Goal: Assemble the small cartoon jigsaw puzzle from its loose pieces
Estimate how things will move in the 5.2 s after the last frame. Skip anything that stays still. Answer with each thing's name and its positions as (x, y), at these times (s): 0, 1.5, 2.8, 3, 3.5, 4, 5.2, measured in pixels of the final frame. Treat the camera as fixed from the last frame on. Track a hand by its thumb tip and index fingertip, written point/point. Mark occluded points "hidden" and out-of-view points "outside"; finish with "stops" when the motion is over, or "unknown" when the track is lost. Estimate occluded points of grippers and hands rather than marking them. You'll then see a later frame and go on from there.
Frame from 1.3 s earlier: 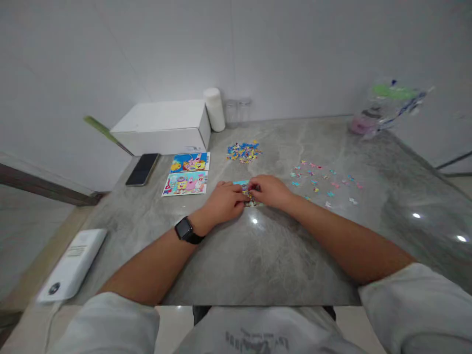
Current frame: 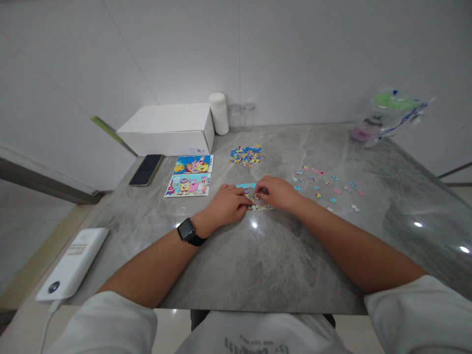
left hand: (245, 206)/(252, 206) (244, 206)/(251, 207) (245, 206)/(252, 207) (245, 206)/(252, 207) (244, 206)/(251, 207) (245, 206)/(251, 207) (239, 195)/(241, 191)

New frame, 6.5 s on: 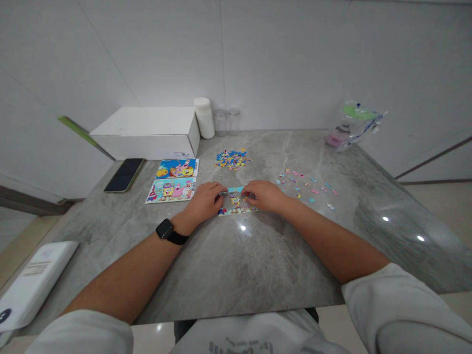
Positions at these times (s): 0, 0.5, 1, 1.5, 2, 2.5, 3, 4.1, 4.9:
left hand: (221, 197)/(228, 193) (230, 204)/(236, 204) (231, 206)/(237, 205) (230, 206)/(237, 205) (231, 206)/(237, 205) (230, 206)/(237, 205) (231, 206)/(237, 204) (220, 192)/(226, 186) (219, 192)/(225, 186)
right hand: (248, 200)/(242, 196) (246, 201)/(244, 198) (244, 201)/(240, 197) (243, 201)/(238, 198) (243, 200)/(238, 196) (242, 202)/(240, 202) (243, 204)/(241, 204) (244, 195)/(238, 193) (322, 166)/(323, 152)

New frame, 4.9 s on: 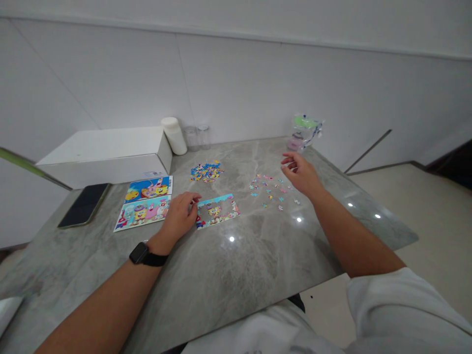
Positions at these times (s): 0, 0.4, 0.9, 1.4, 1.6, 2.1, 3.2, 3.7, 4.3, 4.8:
pink and white jigsaw piece: hidden hidden hidden hidden (280, 186) (276, 186) (250, 173) (227, 183) (230, 192) (232, 197)
left hand: (195, 206)/(201, 199) (195, 205)/(201, 200) (200, 205)/(204, 202) (201, 205)/(204, 201) (201, 205)/(204, 201) (200, 205)/(204, 201) (198, 205)/(204, 199) (199, 205)/(207, 201) (213, 211)/(221, 207) (230, 220)/(235, 215)
right hand: (282, 169)/(281, 157) (286, 179)/(282, 175) (290, 177)/(286, 173) (294, 179)/(289, 172) (292, 179)/(288, 177) (277, 189)/(274, 188) (252, 176)/(251, 175) (225, 185)/(228, 183) (229, 193)/(230, 192) (233, 197)/(232, 198)

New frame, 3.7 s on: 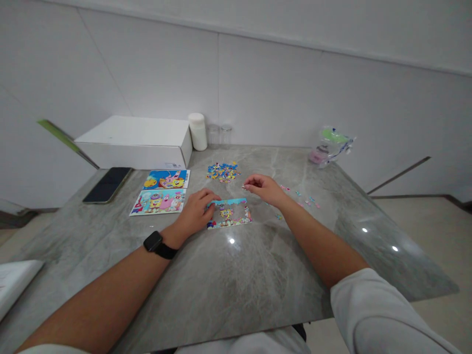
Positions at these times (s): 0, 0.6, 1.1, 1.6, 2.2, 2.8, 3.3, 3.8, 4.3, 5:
pink and white jigsaw piece: (244, 187) (246, 196) (246, 202) stops
left hand: (213, 205)/(221, 202) (227, 213)/(235, 210) (242, 225)/(248, 221) (245, 230)/(252, 223) (246, 234)/(254, 224) (247, 234)/(253, 225) (247, 234)/(253, 225) (247, 234)/(253, 226) (246, 231)/(253, 225) (220, 207)/(224, 197)
right hand: (243, 188)/(245, 187) (245, 197)/(245, 197) (247, 202)/(245, 202) (246, 203)/(245, 203) (246, 202)/(245, 203) (247, 203)/(245, 203) (245, 203)/(244, 201) (245, 204)/(244, 201) (244, 202)/(244, 201) (249, 200)/(246, 196)

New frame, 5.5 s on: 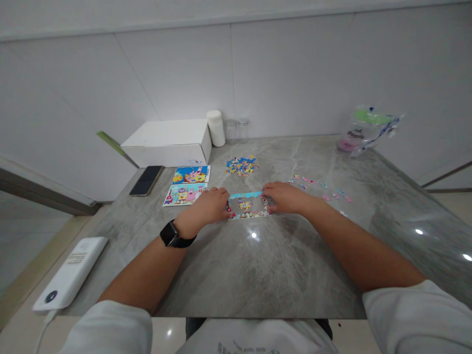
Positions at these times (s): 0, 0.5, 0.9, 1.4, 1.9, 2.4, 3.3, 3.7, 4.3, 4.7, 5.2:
left hand: (229, 214)/(229, 202) (228, 214)/(229, 203) (229, 213)/(229, 203) (229, 213)/(228, 204) (229, 211)/(229, 205) (227, 204)/(228, 203) (226, 200)/(229, 200) (225, 184)/(229, 183) (227, 187)/(229, 181) stops
right hand: (269, 210)/(263, 200) (268, 209)/(263, 201) (268, 209)/(263, 200) (266, 209)/(264, 200) (266, 209)/(263, 200) (266, 209)/(263, 200) (265, 200)/(259, 190) (320, 152)/(314, 148) (334, 165)/(333, 166) (319, 177)/(313, 175) (289, 189)/(286, 186)

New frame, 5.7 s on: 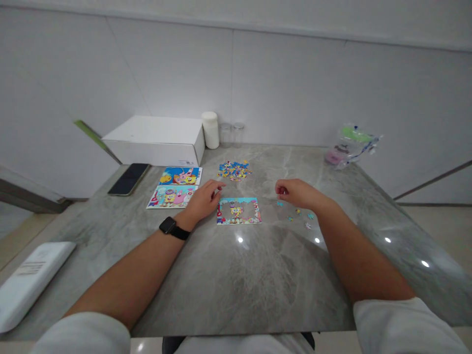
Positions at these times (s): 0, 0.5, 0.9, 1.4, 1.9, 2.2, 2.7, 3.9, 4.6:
turquoise jigsaw piece: (280, 191) (247, 179) (235, 193) (233, 195) (230, 198) (229, 202) (224, 205) stops
left hand: (218, 193)/(226, 187) (220, 193)/(227, 190) (228, 198)/(230, 193) (230, 201)/(231, 196) (232, 201)/(231, 196) (218, 188)/(219, 186) (220, 199)/(221, 200) (218, 204)/(221, 202) (218, 204)/(220, 200)
right hand: (280, 197)/(276, 196) (245, 181)/(244, 180) (236, 197)/(235, 192) (235, 198)/(233, 190) (235, 200)/(233, 199) (232, 204)/(229, 203) (227, 206)/(225, 207) (228, 210)/(223, 210) (225, 208)/(223, 207)

